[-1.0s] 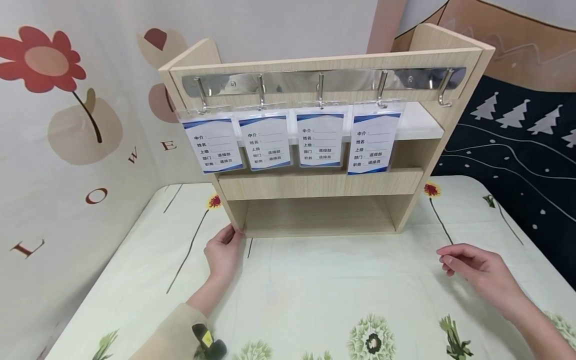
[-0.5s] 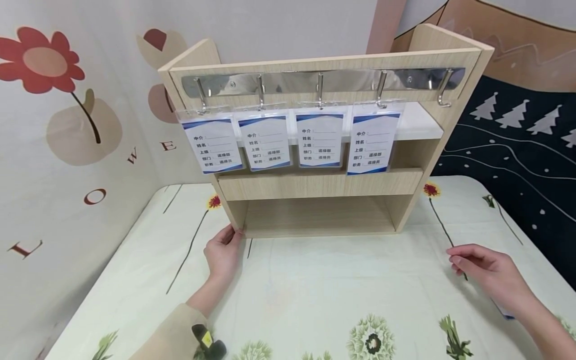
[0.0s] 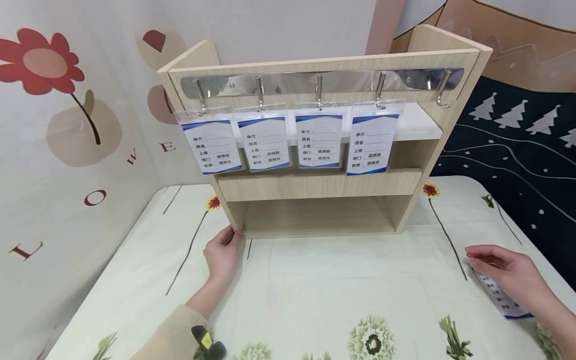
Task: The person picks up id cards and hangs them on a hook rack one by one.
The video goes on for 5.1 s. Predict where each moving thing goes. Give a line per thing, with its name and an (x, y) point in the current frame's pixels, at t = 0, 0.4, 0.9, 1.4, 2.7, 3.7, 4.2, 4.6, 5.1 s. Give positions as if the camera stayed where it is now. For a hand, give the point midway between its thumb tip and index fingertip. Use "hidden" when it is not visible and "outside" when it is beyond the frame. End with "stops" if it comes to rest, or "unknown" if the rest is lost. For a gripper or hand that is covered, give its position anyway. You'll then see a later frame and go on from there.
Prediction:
blue and white ID card in clear sleeve: (500, 292) (500, 292) (503, 289) (503, 289) (498, 286) (469, 251) (455, 241) (443, 226) (434, 207)
right hand: (463, 256) (482, 266) (488, 267) (485, 266) (481, 256) (462, 224) (458, 213) (451, 199) (445, 183)

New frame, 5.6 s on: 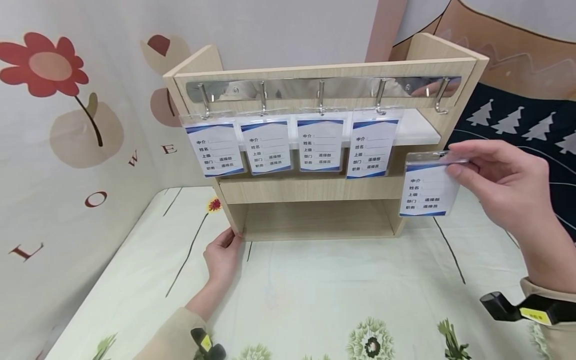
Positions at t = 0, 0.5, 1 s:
blue and white ID card in clear sleeve: (431, 185) (434, 162) (435, 151)
right hand: (446, 158) (457, 131) (457, 116)

